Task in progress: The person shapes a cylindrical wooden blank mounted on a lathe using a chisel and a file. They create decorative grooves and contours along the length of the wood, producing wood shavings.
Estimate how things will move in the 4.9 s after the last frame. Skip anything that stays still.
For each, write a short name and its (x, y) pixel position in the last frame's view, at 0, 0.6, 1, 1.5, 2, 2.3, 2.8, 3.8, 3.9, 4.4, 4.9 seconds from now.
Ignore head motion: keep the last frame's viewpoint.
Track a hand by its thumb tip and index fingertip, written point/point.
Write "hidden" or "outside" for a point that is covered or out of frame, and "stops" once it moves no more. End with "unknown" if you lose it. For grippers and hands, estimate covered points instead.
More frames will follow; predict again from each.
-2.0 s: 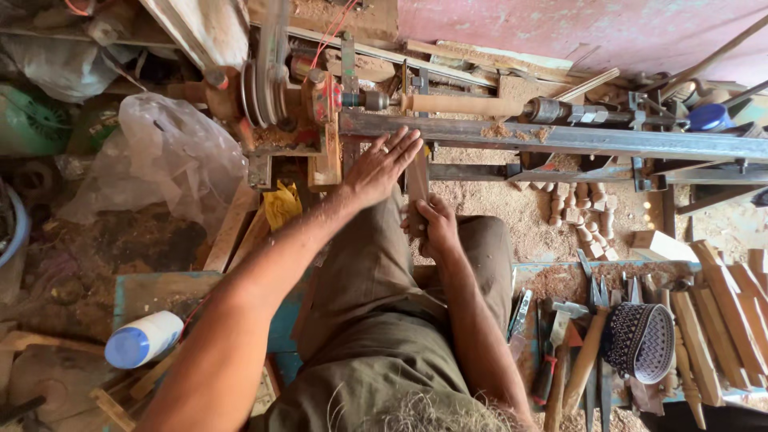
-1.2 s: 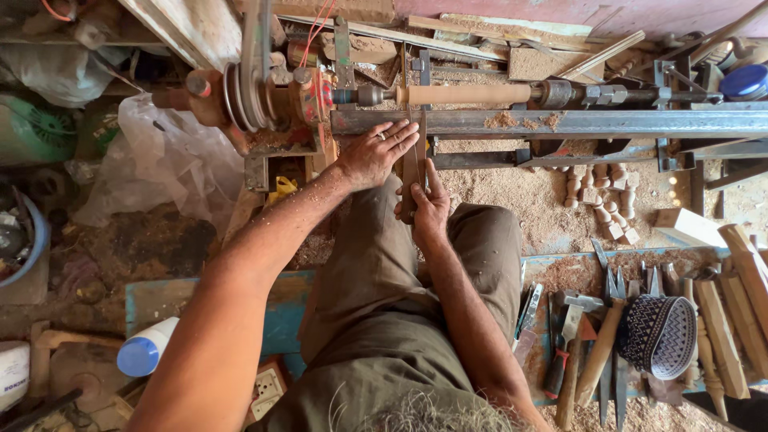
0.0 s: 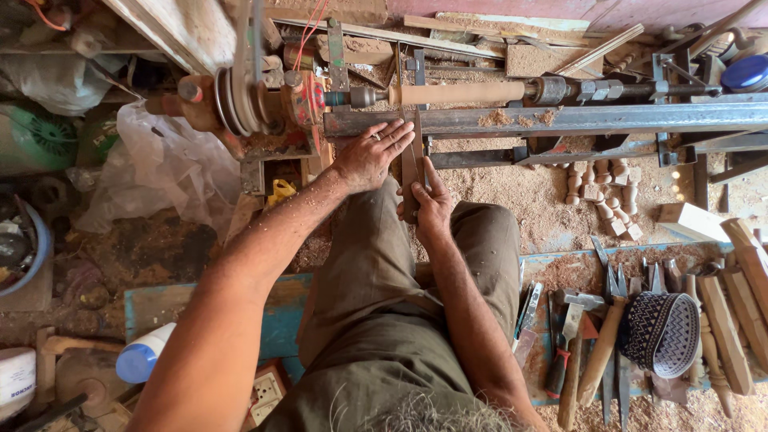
narrow metal dividers: (412, 162) (413, 164) (513, 260) (488, 353) (496, 355) stops
wide metal dividers: (623, 372) (623, 372) (623, 372) (623, 372) (652, 399) (710, 388) (745, 393) outside outside (436, 216) (440, 192)
dark patterned cap: (660, 334) (660, 334) (660, 334) (660, 334) (660, 334) (716, 352) outside (696, 337) stops
left hand: (394, 154)/(421, 126) (393, 162)/(422, 132) (411, 248)/(416, 232) (421, 245)/(424, 228) (437, 248)/(438, 235) (452, 250)/(451, 236) (455, 244)/(453, 230) (419, 241)/(421, 228) (416, 241)/(420, 227) (396, 177)/(429, 156) (408, 151)/(436, 130)
right hand: (412, 176)/(426, 145) (415, 185)/(424, 155) (528, 296)/(526, 295) (529, 383)/(538, 377) (634, 399)/(647, 406) (700, 376)/(693, 379) (714, 371)/outside outside (599, 417)/(608, 410) (438, 211)/(465, 180) (441, 179)/(472, 150)

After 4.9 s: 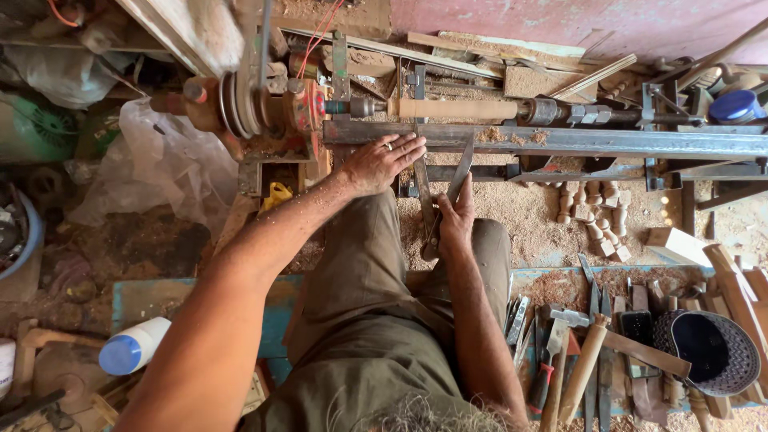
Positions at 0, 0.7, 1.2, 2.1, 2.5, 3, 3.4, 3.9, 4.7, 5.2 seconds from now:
wide metal dividers: (439, 202) (445, 179) (447, 196) (616, 409) (591, 397) stops
long flat steel chisel: (473, 339) (473, 339) (473, 339) (473, 339) (464, 364) (475, 350) (393, 217) (383, 225) (396, 256) (418, 230)
left hand: (408, 159)/(438, 140) (410, 146)/(440, 121) (420, 174)/(442, 143) (378, 273)/(362, 277) (371, 287)/(356, 295) (446, 339)/(449, 317) (450, 308)/(453, 319) (433, 270)/(431, 284) (405, 236)/(430, 207) (407, 190)/(425, 180)
right hand: (440, 190)/(473, 163) (449, 167)/(476, 139) (454, 186)/(478, 154) (642, 422)/(637, 417) (504, 318)/(517, 322) (535, 323)/(533, 324) (456, 347)/(491, 318) (416, 344)/(435, 311) (426, 327)/(440, 296) (426, 309)/(443, 272)

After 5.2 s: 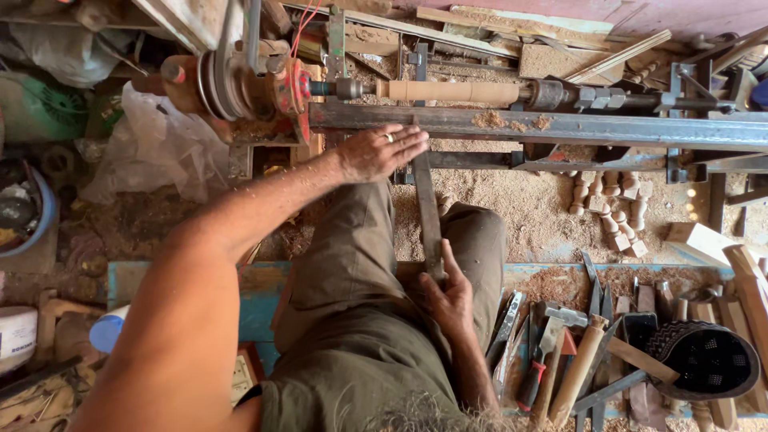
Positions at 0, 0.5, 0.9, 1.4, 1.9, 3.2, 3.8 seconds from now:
long flat steel chisel: (426, 204) (398, 179) (399, 157) (405, 174) (410, 168) stops
left hand: (412, 152)/(430, 141) (376, 118)/(398, 115) (375, 97)/(396, 94) (379, 116)/(406, 116) (383, 108)/(410, 108) (375, 111)/(402, 110) (375, 108)/(399, 108)
right hand: (424, 276)/(445, 240) (387, 243)/(409, 212) (388, 220)/(410, 192) (391, 243)/(415, 215) (397, 231)/(420, 204) (394, 235)/(415, 209) (407, 232)/(425, 205)

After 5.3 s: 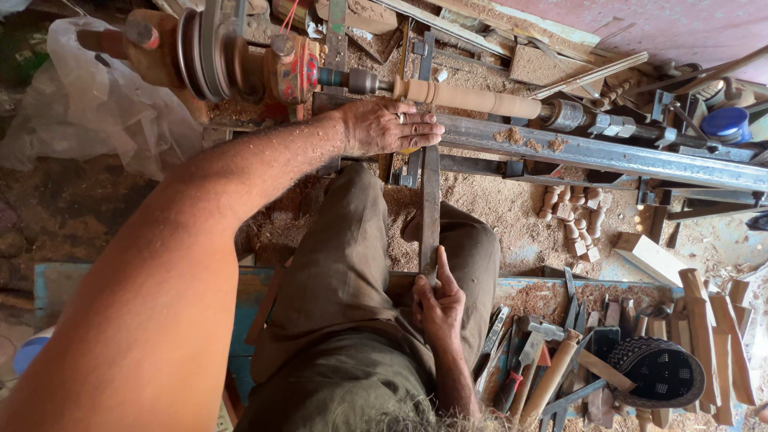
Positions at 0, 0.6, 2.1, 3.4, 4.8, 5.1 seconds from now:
long flat steel chisel: (430, 198) (432, 197) (411, 190) (427, 198) stops
left hand: (403, 129)/(439, 136) (401, 118)/(427, 112) (384, 126)/(421, 129) (398, 128)/(431, 132) stops
right hand: (418, 279)/(440, 248) (424, 277)/(444, 248) (400, 270)/(422, 240) (421, 277)/(440, 246) stops

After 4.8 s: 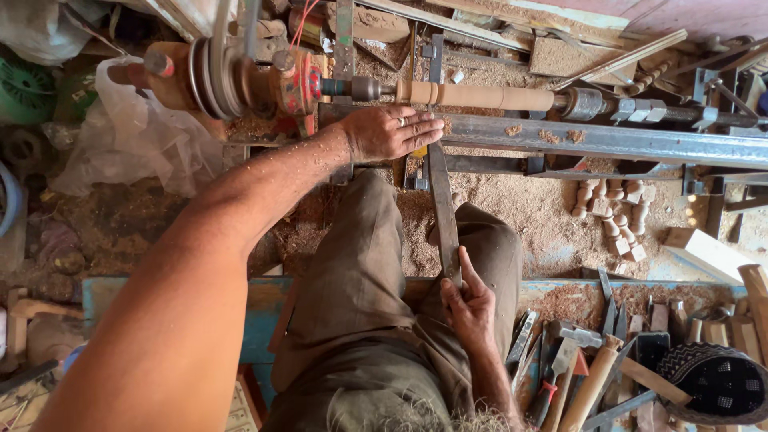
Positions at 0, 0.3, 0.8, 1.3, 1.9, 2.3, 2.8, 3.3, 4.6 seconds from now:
long flat steel chisel: (443, 202) (441, 196) (436, 204) (438, 198) (432, 197) (415, 200) (414, 200) (430, 200) (446, 194)
left hand: (414, 129)/(439, 130) (414, 128)/(439, 125) (410, 134)/(434, 134) (412, 130)/(437, 129) (406, 129)/(433, 129) (400, 132)/(428, 130) (396, 132)/(425, 128) (399, 129)/(427, 126) (397, 124)/(428, 123)
right hand: (444, 282)/(463, 249) (445, 277)/(462, 244) (435, 287)/(453, 254) (436, 281)/(455, 248) (430, 283)/(450, 249) (401, 281)/(424, 250) (401, 282)/(425, 251) (433, 280)/(452, 245) (462, 270)/(473, 235)

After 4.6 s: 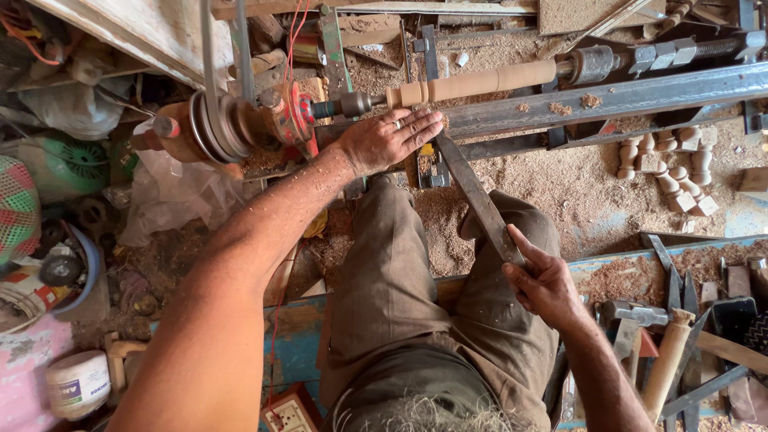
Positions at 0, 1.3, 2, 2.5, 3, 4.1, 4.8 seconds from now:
long flat steel chisel: (474, 192) (504, 190) (507, 195) (545, 222) (554, 195) (555, 186) (549, 188)
left hand: (411, 131)/(442, 124) (449, 132)/(475, 119) (455, 127)/(477, 118) (498, 165)/(542, 141) (515, 132)/(549, 118) (502, 135)/(547, 110) (502, 131)/(538, 116)
right hand: (506, 268)/(511, 228) (541, 275)/(548, 234) (541, 278)/(550, 234) (551, 313)/(570, 272) (565, 290)/(581, 250) stops

